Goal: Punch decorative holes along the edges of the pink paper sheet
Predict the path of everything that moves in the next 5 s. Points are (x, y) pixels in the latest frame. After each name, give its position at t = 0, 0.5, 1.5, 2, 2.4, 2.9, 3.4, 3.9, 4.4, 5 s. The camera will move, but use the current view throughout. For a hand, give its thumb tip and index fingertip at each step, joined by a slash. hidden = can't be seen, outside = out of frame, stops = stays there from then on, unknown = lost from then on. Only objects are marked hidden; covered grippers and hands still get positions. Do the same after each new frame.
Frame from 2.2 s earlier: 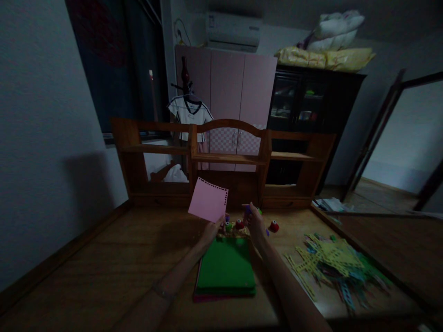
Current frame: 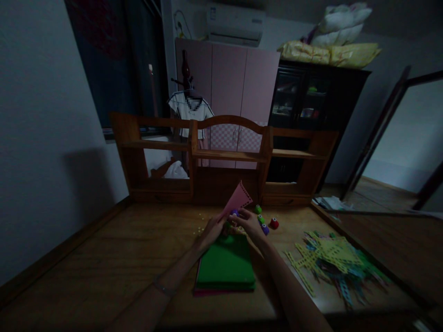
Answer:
pink paper sheet: (235, 202) (238, 213) (227, 199) (228, 200) (228, 200) (229, 202) (227, 199) (220, 196) stops
purple craft punch: (235, 214) (235, 215) (234, 216) (235, 215) (236, 215) (237, 216) (233, 216) (232, 217) (245, 211) (246, 210)
right hand: (234, 217)/(233, 214) (236, 217)/(234, 216) (233, 217)/(232, 215) (233, 217)/(232, 215) (233, 216)/(234, 218) (235, 216)/(234, 218) (232, 219)/(231, 218) (235, 213)/(231, 217) (252, 204)/(240, 213) unknown

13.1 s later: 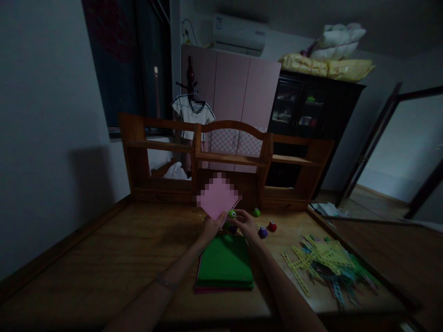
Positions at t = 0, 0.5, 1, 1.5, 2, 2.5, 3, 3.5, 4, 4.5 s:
pink paper sheet: (219, 197) (222, 200) (228, 202) (227, 203) (228, 204) (232, 207) (232, 213) (231, 205) (228, 205) (225, 204)
left hand: (226, 213)/(226, 212) (225, 213)/(225, 211) (226, 215)/(227, 217) (227, 214)/(229, 215) (227, 214)/(230, 217) (228, 216)/(229, 217) (229, 221)/(227, 224) (227, 218)/(229, 218) (223, 212)/(224, 216) unknown
right hand: (233, 220)/(233, 213) (231, 219)/(230, 216) (232, 221)/(231, 219) (233, 220)/(231, 216) (233, 221)/(230, 216) (233, 220)/(230, 215) (233, 220)/(231, 217) (234, 220)/(232, 217) (233, 220)/(232, 217) (245, 209)/(240, 216)

